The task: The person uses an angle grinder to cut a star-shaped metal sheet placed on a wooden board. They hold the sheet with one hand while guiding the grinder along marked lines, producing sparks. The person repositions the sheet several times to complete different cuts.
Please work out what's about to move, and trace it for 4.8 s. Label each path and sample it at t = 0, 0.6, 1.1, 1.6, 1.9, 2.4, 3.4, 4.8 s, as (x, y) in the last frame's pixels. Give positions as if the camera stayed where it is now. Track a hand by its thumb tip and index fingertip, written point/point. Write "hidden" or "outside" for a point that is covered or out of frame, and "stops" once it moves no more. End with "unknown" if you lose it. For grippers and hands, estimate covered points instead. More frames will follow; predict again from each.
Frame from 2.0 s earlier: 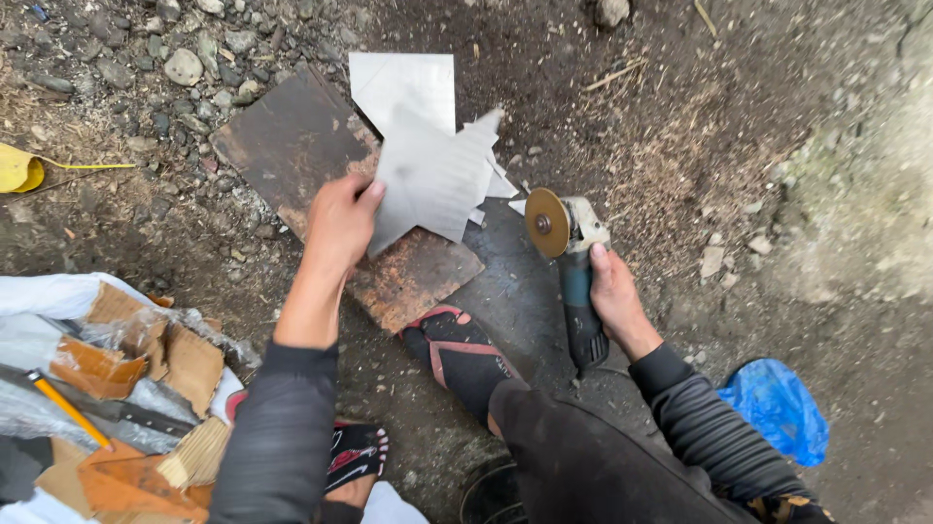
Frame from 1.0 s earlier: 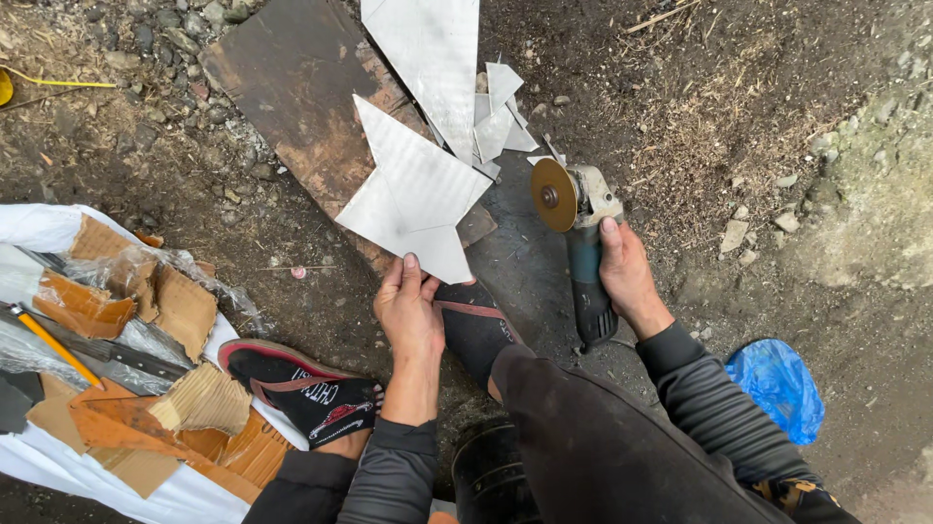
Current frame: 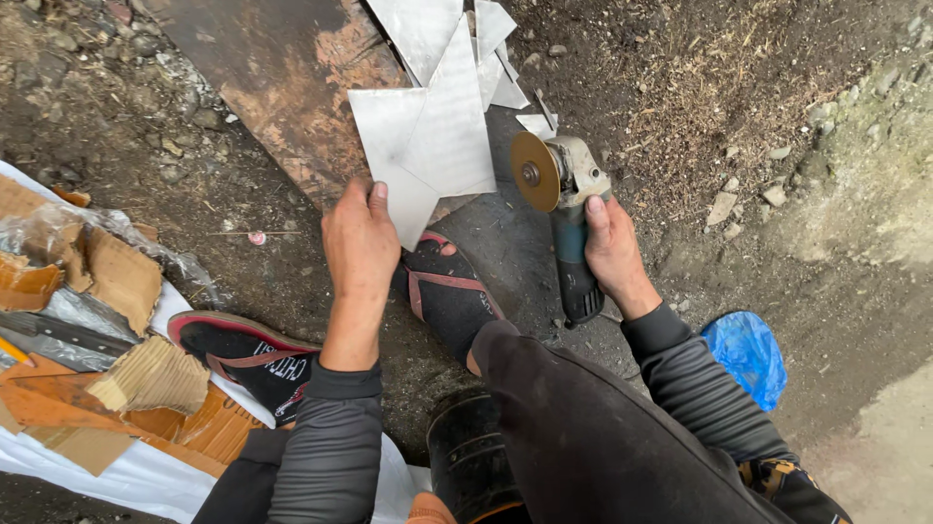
star-shaped metal sheet: (429, 140) (393, 112) (399, 111) (392, 152) (364, 150) (426, 170) (401, 174) (424, 176)
angle grinder: (570, 218) (568, 219) (566, 221) (571, 216) (571, 220) (568, 218) (557, 218) (531, 204)
left hand: (379, 183)/(376, 189) (314, 95)/(314, 99) (339, 114)/(316, 121) (381, 225)/(385, 225) (380, 235)/(386, 230) (454, 235)/(459, 231) (449, 230)/(437, 225) (421, 234)/(393, 178)
right hand: (594, 200)/(572, 190) (594, 202)/(574, 189) (591, 203)/(572, 190) (596, 199)/(578, 189) (597, 206)/(578, 193) (591, 204)/(575, 189) (578, 203)/(566, 184) (541, 190)/(547, 180)

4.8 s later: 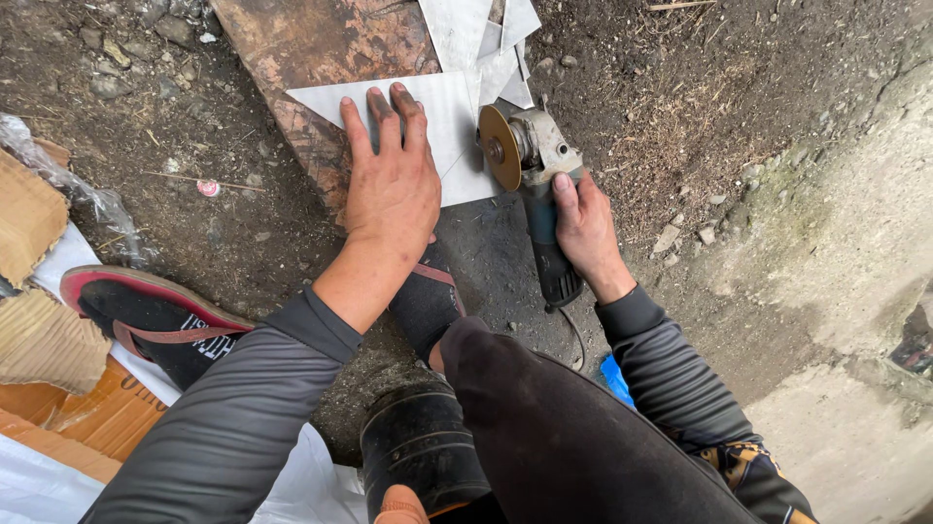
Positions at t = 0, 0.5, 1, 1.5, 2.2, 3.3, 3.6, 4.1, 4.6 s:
angle grinder: (539, 189) (541, 188) (539, 185) (543, 174) (542, 168) (542, 165) (544, 164) stops
left hand: (420, 200)/(401, 130) (421, 172)/(408, 127) (427, 168)/(410, 120) (431, 166)/(411, 114) stops
right hand: (561, 176)/(553, 167) (562, 172)/(557, 165) (564, 170)/(558, 160) (566, 164)/(556, 165) (563, 157)/(559, 167) (564, 154)/(558, 153) (566, 152)/(563, 150) (565, 146)/(566, 143) (563, 143)/(556, 140)

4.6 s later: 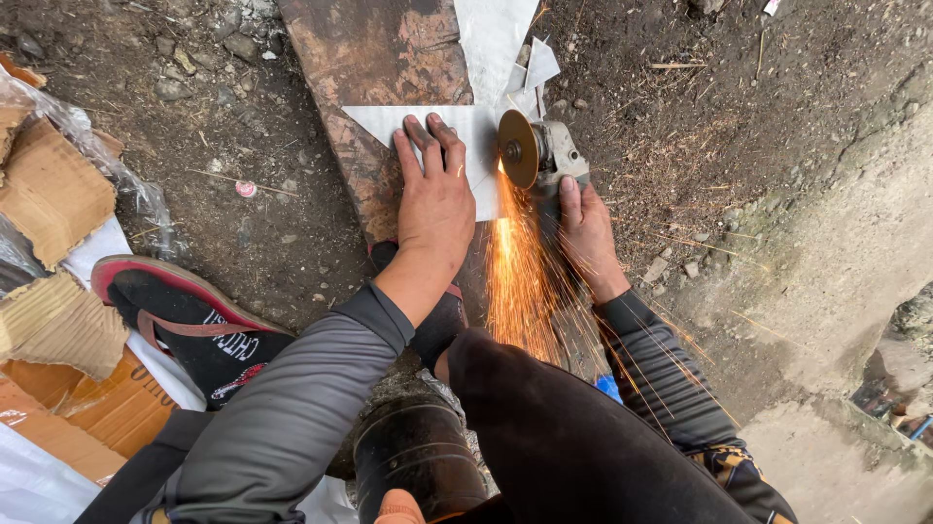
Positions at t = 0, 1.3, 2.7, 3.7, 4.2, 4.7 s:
star-shaped metal sheet: (468, 156) (470, 138) (472, 113) (466, 111) stops
angle grinder: (548, 192) (550, 170) (548, 151) (542, 137) (539, 127) (540, 129)
left hand: (450, 186)/(438, 138) (456, 171)/(443, 124) (470, 142)/(458, 70) (460, 143)/(448, 74) (453, 143)/(442, 80) (451, 140)/(442, 76)
right hand: (569, 180)/(558, 178) (566, 160)/(567, 166) (565, 134)/(566, 139) (563, 127)/(557, 128) stops

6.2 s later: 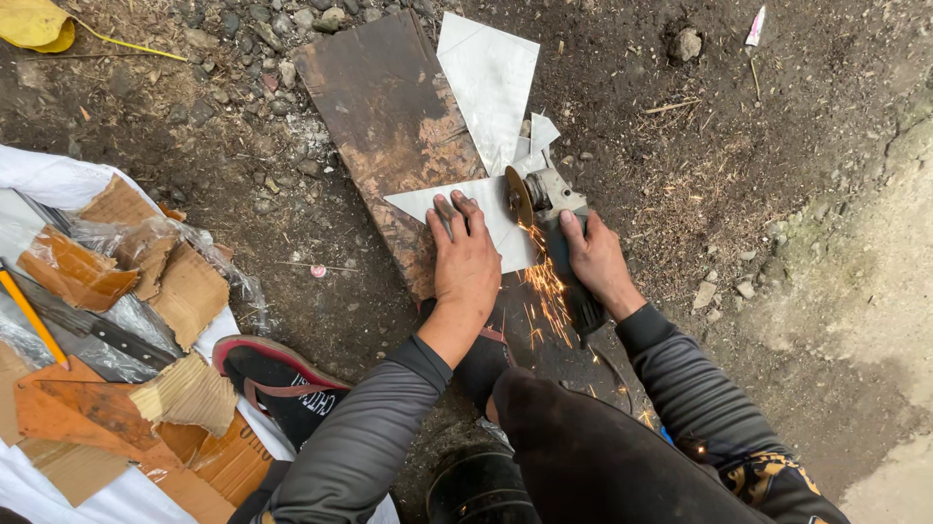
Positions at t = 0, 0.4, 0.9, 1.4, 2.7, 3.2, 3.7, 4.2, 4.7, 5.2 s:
star-shaped metal sheet: (485, 223) (482, 224) (470, 229) (479, 233) (519, 226) (505, 224) (505, 212) (498, 201) (489, 207) (488, 210)
angle grinder: (555, 227) (557, 233) (596, 256) (595, 264) (599, 235) (584, 200) (608, 263) (591, 305) (580, 314) (576, 311)
left hand: (481, 244)/(465, 200) (484, 244)/(463, 202) (435, 230)/(416, 203) (437, 249)/(414, 235) (485, 250)/(477, 201) (475, 280)/(475, 229) (491, 265)/(469, 226) (497, 253)/(464, 224) (495, 257)/(463, 231) (494, 259)/(478, 241)
right hand: (568, 212)/(575, 218) (572, 208)/(575, 221) (624, 229)/(595, 249) (622, 238)/(596, 257) (642, 220)/(590, 216) (625, 179)/(566, 183) (646, 254)/(599, 254) (610, 294)/(595, 286) (588, 307)/(590, 294) (584, 303)/(585, 289)

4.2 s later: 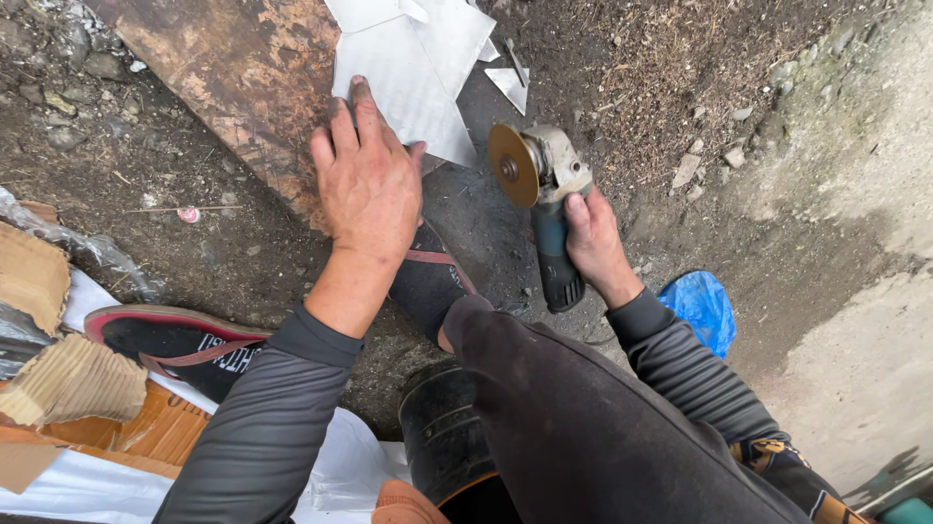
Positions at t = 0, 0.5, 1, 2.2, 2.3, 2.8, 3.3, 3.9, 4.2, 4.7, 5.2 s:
star-shaped metal sheet: (410, 73) (399, 83) (398, 87) (402, 90) stops
angle grinder: (548, 207) (537, 215) (531, 212) (530, 203) (530, 203) (531, 199) (528, 187) (528, 182) (528, 181) (532, 188) (528, 177)
left hand: (419, 152)/(365, 115) (419, 156)/(367, 123) (416, 161)/(392, 135) (423, 166)/(408, 146) (424, 167)/(409, 147) (424, 170)/(410, 148) (420, 163)/(401, 139) (426, 160)/(402, 135) stops
right hand: (570, 195)/(554, 178) (545, 209)/(549, 185) (540, 203)/(543, 180) (541, 195)/(542, 174) (541, 192)/(540, 174) (544, 190)/(545, 171) (539, 179)/(541, 162) (538, 173)/(540, 154) (540, 171)/(538, 156) (543, 180)/(544, 162) (539, 168)/(539, 152)

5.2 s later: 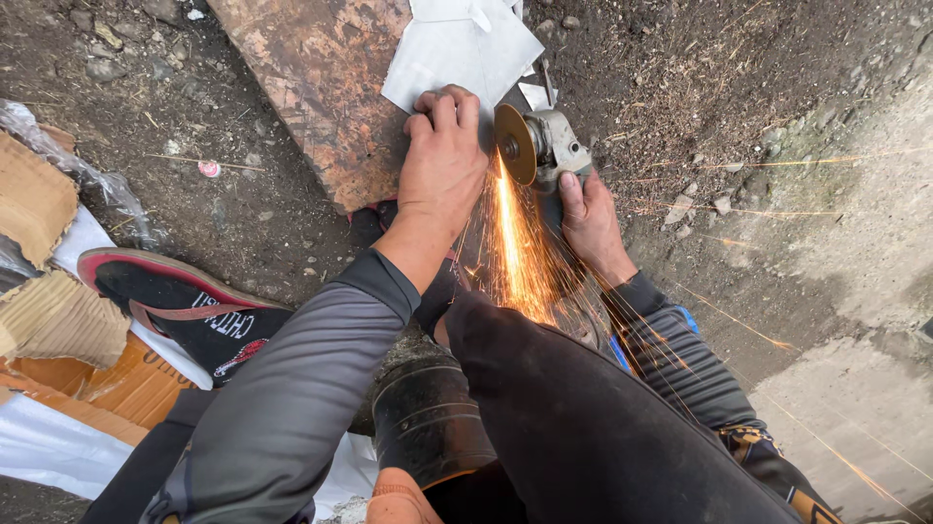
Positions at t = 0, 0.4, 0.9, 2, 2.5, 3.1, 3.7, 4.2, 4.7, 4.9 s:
angle grinder: (551, 183) (551, 182) (551, 178) (550, 179) (550, 189) (547, 183) (546, 175) (544, 168) stops
right hand: (566, 176)/(564, 162) (565, 173)/(562, 156) (566, 169)/(564, 154) (563, 171)/(561, 156) (561, 179)/(566, 168) (560, 173)/(563, 166) (562, 167)/(563, 158) (560, 158)/(563, 145) (561, 154)/(561, 141) (560, 150)/(558, 137)

